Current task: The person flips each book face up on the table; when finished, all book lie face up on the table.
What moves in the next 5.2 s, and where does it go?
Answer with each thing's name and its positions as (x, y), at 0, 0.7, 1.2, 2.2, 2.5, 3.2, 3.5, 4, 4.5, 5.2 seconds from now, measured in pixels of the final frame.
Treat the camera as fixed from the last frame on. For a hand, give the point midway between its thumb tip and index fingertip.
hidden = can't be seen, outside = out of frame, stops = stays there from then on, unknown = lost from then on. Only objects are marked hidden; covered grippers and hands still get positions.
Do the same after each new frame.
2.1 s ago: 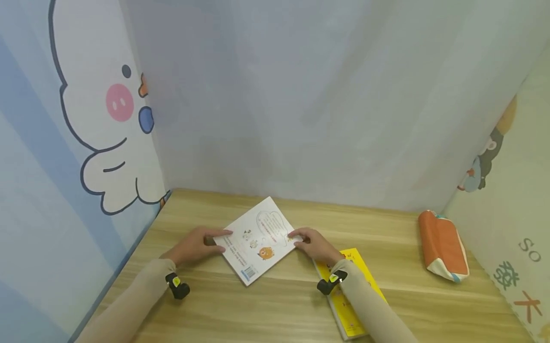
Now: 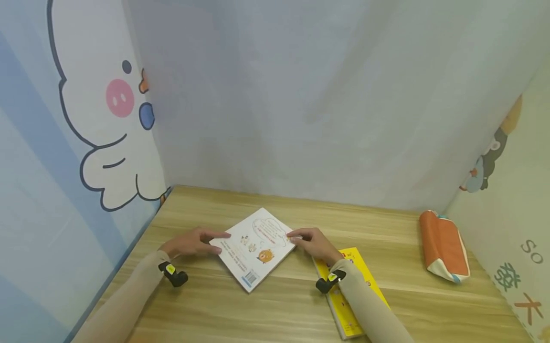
white picture book with orange cat cover: (255, 249) (255, 249) (255, 248) (253, 247) (254, 245) (254, 240) (254, 238) (255, 237) (255, 233) (253, 223)
left hand: (226, 239) (226, 240) (226, 240) (225, 236) (225, 235) (224, 232) (222, 228) (220, 228) (220, 225) (219, 221)
right hand: (284, 234) (284, 235) (283, 235) (281, 235) (283, 232) (284, 226) (284, 224) (287, 227) (288, 222) (288, 216)

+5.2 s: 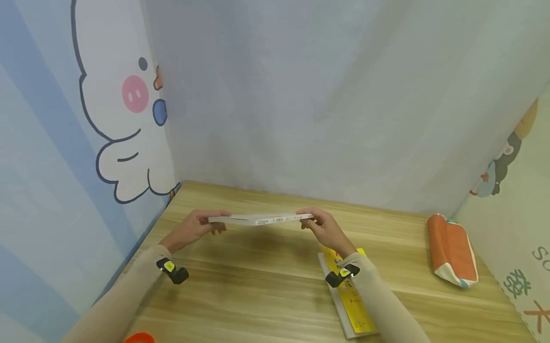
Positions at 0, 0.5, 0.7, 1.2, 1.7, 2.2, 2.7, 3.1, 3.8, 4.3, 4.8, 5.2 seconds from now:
white picture book with orange cat cover: (260, 220) (261, 213) (261, 213) (261, 214) (260, 219) (260, 222) (260, 228) (261, 230) (259, 235) (258, 238) stops
left hand: (227, 217) (227, 215) (227, 214) (226, 213) (224, 202) (224, 206) (226, 214) (226, 214) (226, 220) (225, 223) stops
right hand: (295, 214) (297, 216) (295, 217) (294, 214) (294, 209) (292, 213) (291, 214) (292, 216) (290, 223) stops

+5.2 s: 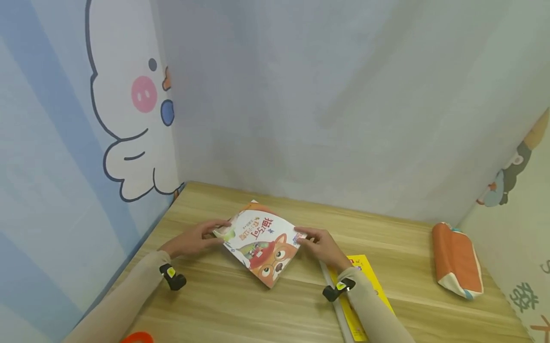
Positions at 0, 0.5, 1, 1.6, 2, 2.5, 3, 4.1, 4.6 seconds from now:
left hand: (228, 228) (228, 232) (227, 236) (227, 237) (226, 237) (225, 239) (226, 235) (255, 209) (253, 213)
right hand: (292, 231) (292, 232) (290, 237) (290, 238) (289, 239) (289, 239) (291, 243) (273, 277) (270, 278)

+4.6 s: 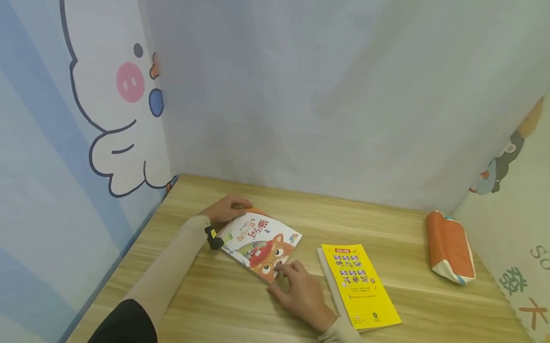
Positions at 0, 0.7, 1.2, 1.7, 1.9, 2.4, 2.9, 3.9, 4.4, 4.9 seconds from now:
white picture book with orange cat cover: (260, 245) (255, 243) (253, 247) (251, 248) (253, 247) (253, 244) (251, 244) (252, 235) (252, 234) (249, 231)
left hand: (248, 207) (235, 213) (224, 225) (220, 233) (219, 236) (220, 242) (217, 245) (218, 251) (218, 252) (216, 247)
right hand: (267, 271) (275, 265) (284, 256) (287, 248) (288, 242) (288, 232) (287, 230) (280, 215) (277, 212) (275, 209)

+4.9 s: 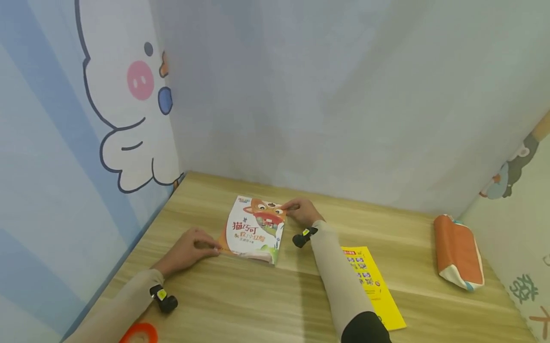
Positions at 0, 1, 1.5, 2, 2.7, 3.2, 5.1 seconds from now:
white picture book with orange cat cover: (254, 230) (248, 221) stops
left hand: (221, 245) (214, 236) (213, 237) (212, 233) (239, 208) (278, 218) (319, 256)
right hand: (280, 209) (273, 202) (272, 202) (276, 195) (322, 193) (374, 259) unknown

